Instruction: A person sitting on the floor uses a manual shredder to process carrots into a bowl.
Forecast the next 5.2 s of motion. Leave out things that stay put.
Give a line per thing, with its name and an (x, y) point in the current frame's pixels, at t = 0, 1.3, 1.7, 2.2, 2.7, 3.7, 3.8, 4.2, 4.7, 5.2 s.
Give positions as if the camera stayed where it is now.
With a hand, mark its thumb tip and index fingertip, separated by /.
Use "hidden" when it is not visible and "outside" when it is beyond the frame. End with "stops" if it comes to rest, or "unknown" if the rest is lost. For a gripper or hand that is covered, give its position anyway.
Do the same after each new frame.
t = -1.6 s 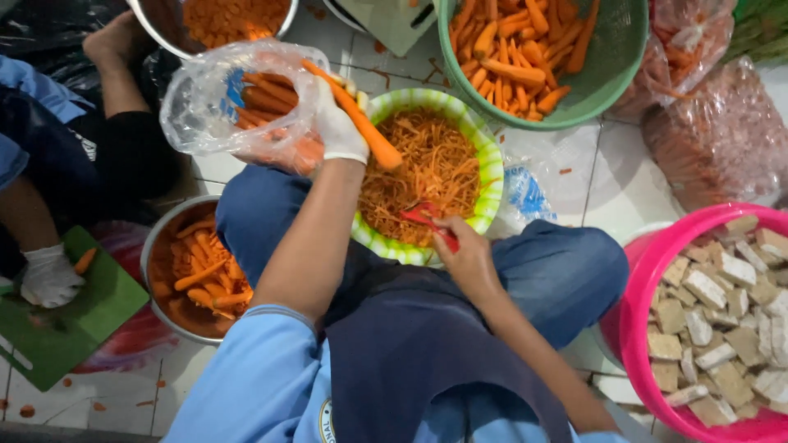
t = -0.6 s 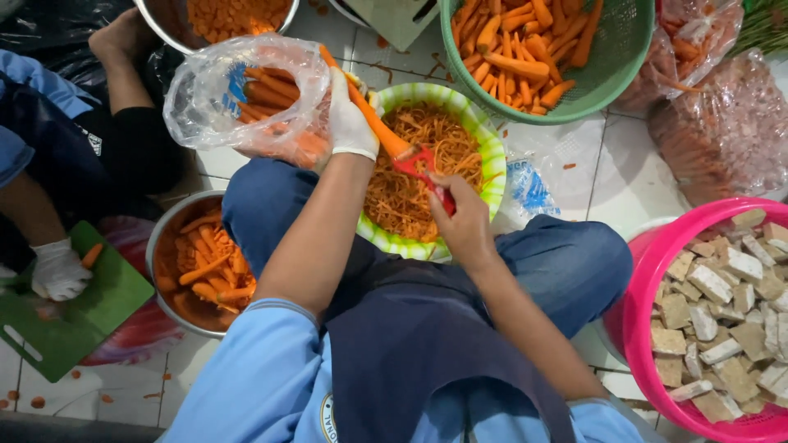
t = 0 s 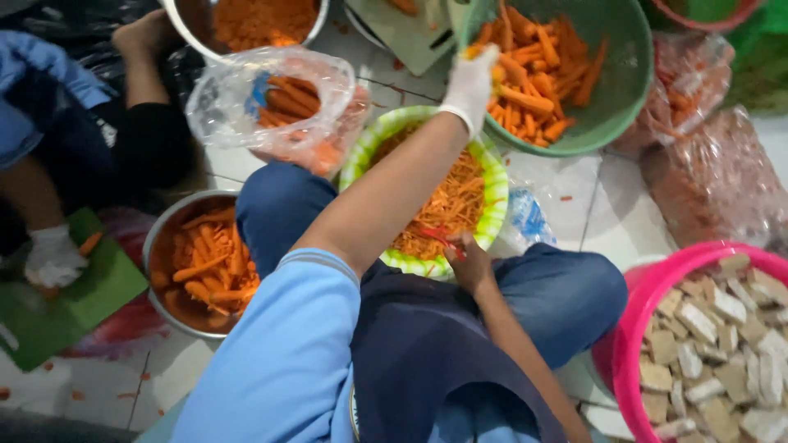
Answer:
large thick carrot: hidden (309, 98) (297, 97) (340, 97) (405, 151) (401, 145) (404, 147) (395, 143) (395, 144) (402, 145)
red hand peeler: (443, 239) (444, 239) (444, 238) (478, 195) (433, 181) (452, 179) (437, 163) (445, 238) (421, 181) (444, 207)
left hand: (490, 48)/(493, 47) (290, 78)/(308, 91) (279, 79)/(267, 63) (283, 44)/(296, 44) (385, 93)/(400, 111) (374, 84)/(396, 98) (380, 88)/(403, 102) (365, 84)/(385, 93) (369, 84)/(402, 86) (370, 82)/(398, 77)
right hand: (449, 252)/(452, 242) (446, 251)/(451, 240) (445, 248)/(450, 239) (491, 212)/(493, 199) (433, 201)/(438, 191) (457, 199)/(463, 186) (440, 181)/(445, 169) (454, 255)/(458, 243) (426, 203)/(433, 196) (451, 209)/(442, 194)

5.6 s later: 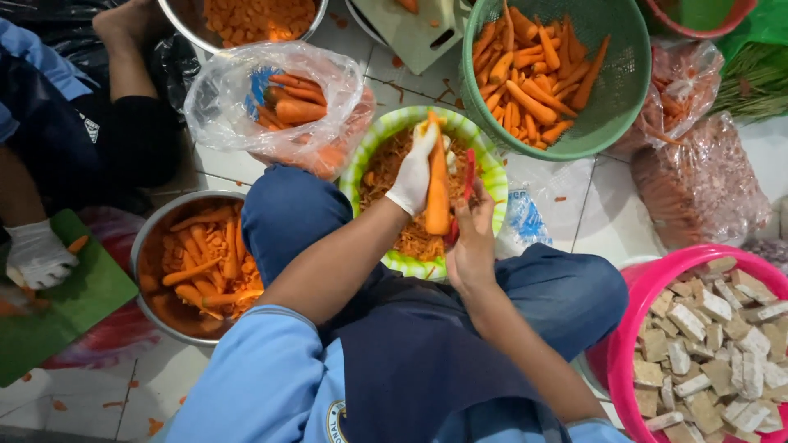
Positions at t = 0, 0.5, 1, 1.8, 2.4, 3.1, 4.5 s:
large thick carrot: (438, 180) (426, 154) (416, 141) (410, 133) stops
red hand peeler: (467, 187) (466, 176) (457, 225) (456, 241) (448, 207) (454, 203) (459, 237)
left hand: (431, 125)/(442, 125) (412, 108)/(423, 110) (399, 102)/(399, 100) (390, 93)/(391, 90) (396, 103)/(398, 98) (392, 94)/(410, 89) (388, 88)/(409, 78)
right hand: (462, 198)/(471, 181) (474, 193)/(478, 179) (461, 245)/(464, 234) (460, 261)/(463, 246) (451, 228)/(455, 219) (460, 223)/(463, 213) (472, 251)/(473, 244)

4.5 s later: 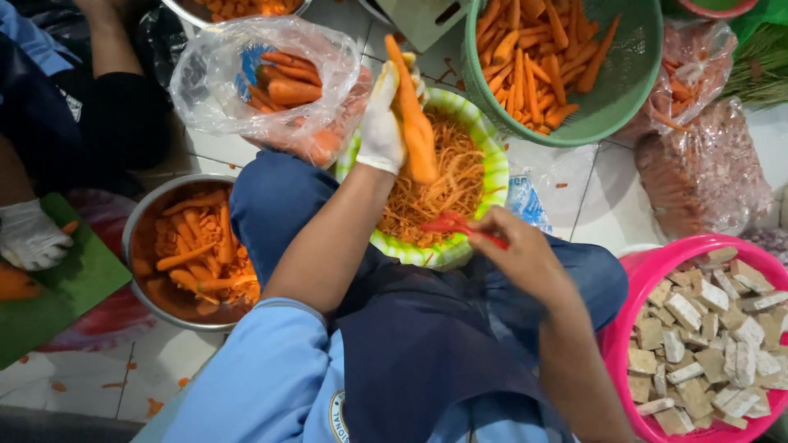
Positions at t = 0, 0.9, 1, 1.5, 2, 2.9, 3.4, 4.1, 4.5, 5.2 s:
red hand peeler: (462, 228) (469, 179) (460, 154) (473, 193) (451, 220) (435, 153) (465, 215) (459, 231) (429, 166) (455, 203)
left hand: (388, 69)/(410, 58) (387, 65)/(409, 56) (392, 64)/(417, 57) (385, 63)/(414, 51) (384, 62)/(412, 48) (396, 70)/(417, 90) (383, 56)/(400, 76) (378, 50)/(393, 67) (392, 64)/(409, 85) (391, 59)/(401, 71)
right hand: (475, 242)/(477, 235) (471, 203)/(483, 189) (459, 176)/(472, 164) (478, 217)/(489, 208) (456, 239)/(462, 228) (440, 180)/(446, 164) (471, 236)/(477, 224) (470, 249)/(473, 239) (432, 193)/(437, 181) (457, 217)/(458, 195)

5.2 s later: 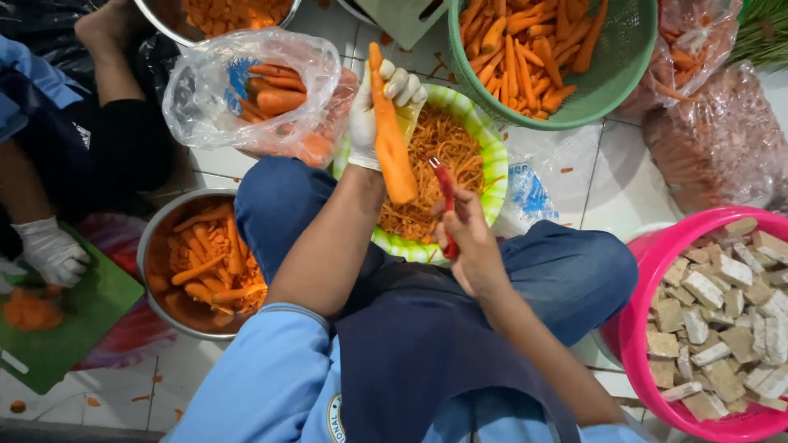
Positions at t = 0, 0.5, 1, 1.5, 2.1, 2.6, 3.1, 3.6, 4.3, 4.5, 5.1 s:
large thick carrot: (389, 129) (395, 129) (399, 122) (393, 132) (389, 133) (424, 152) (435, 188) (422, 209) (429, 200) (430, 190) (434, 185)
red hand peeler: (447, 201) (428, 174) (447, 191) (450, 188) (454, 226) (459, 191) (512, 168) (450, 195) (477, 170) (501, 168) (481, 173)
left hand: (370, 65)/(380, 76) (374, 68)/(391, 86) (377, 62)/(393, 64) (361, 70)/(382, 72) (351, 73)/(373, 74) (398, 105)/(421, 97) (431, 197)/(431, 191) (424, 229)/(422, 214) (427, 219)/(418, 202) (427, 206)/(418, 192) (419, 203)/(413, 182)
right hand: (448, 214)/(450, 192) (436, 201)/(436, 181) (456, 219)/(459, 196) (455, 210)/(460, 193) (466, 246)/(466, 230) (435, 204)/(461, 178) (515, 175)/(517, 168) (441, 190)/(454, 185) (464, 168)/(484, 168) (484, 159)/(503, 160) (465, 171)/(479, 168)

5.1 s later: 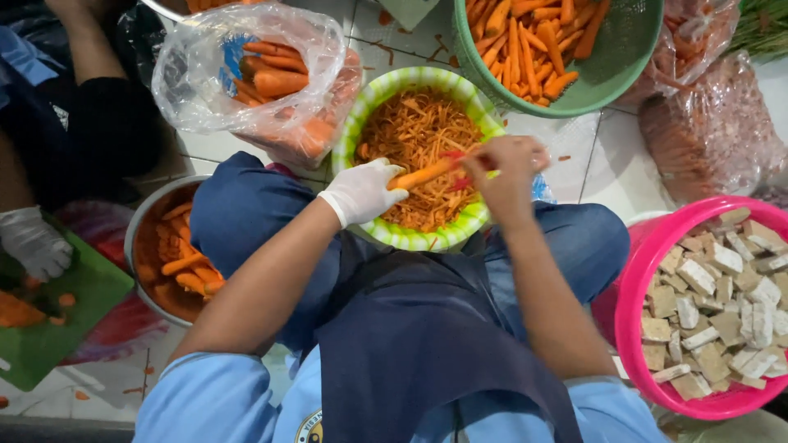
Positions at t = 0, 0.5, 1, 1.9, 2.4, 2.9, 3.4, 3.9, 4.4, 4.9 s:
large thick carrot: (422, 175) (428, 178) (427, 176) (423, 175) (426, 171) (431, 171) (428, 167) (417, 167) (428, 156) (424, 165)
red hand peeler: (470, 162) (489, 168) (504, 166) (466, 168) (497, 162) (507, 159) (480, 158) (444, 163) (512, 150) (477, 147)
left hand: (406, 193)/(400, 171) (406, 198)/(400, 173) (406, 198)/(397, 170) (400, 198)/(390, 168) (405, 195)/(394, 170) (405, 191)/(400, 167) (394, 185)/(394, 153) (396, 185)/(394, 158) (412, 184)/(396, 157) (413, 190)/(400, 165)
right hand: (454, 161)/(468, 158) (480, 166)/(492, 163) (492, 153)/(510, 160) (463, 159)/(471, 160) (489, 148)/(503, 156) (499, 149)/(515, 156) (475, 149)/(488, 152) (435, 150)/(448, 156) (510, 141)/(521, 145) (465, 145)/(483, 144)

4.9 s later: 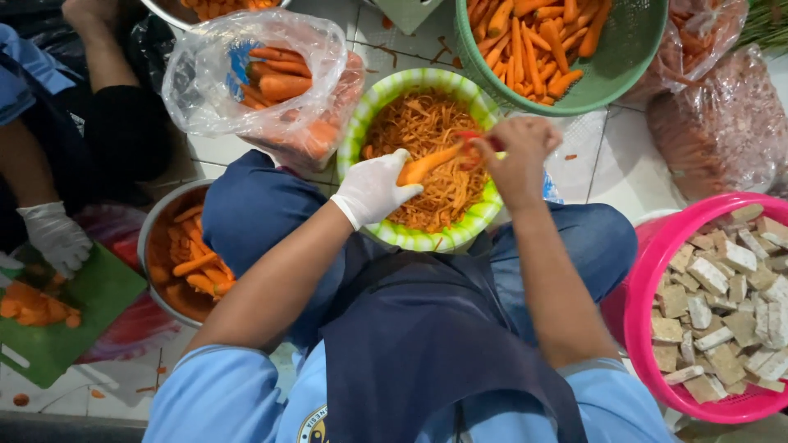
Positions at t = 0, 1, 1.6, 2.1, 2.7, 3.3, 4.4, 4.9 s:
large thick carrot: (427, 164) (426, 172) (428, 173) (421, 172) (423, 174) (423, 158) (416, 176) (420, 151)
red hand peeler: (480, 144) (460, 160) (504, 158) (463, 161) (474, 163) (479, 195) (451, 162) (511, 141)
left hand: (417, 189)/(404, 164) (415, 196)/(404, 169) (404, 193)/(401, 166) (383, 179)/(390, 178) (383, 164)/(392, 169) (382, 157)/(385, 158) (410, 191)/(396, 177) (404, 178)/(386, 162)
right hand: (468, 142)/(486, 141) (451, 153)/(465, 155) (494, 147)/(512, 152) (451, 151)/(471, 152) (465, 153)/(481, 155) (473, 188)/(488, 193) (437, 156)/(455, 152) (509, 126)/(517, 137)

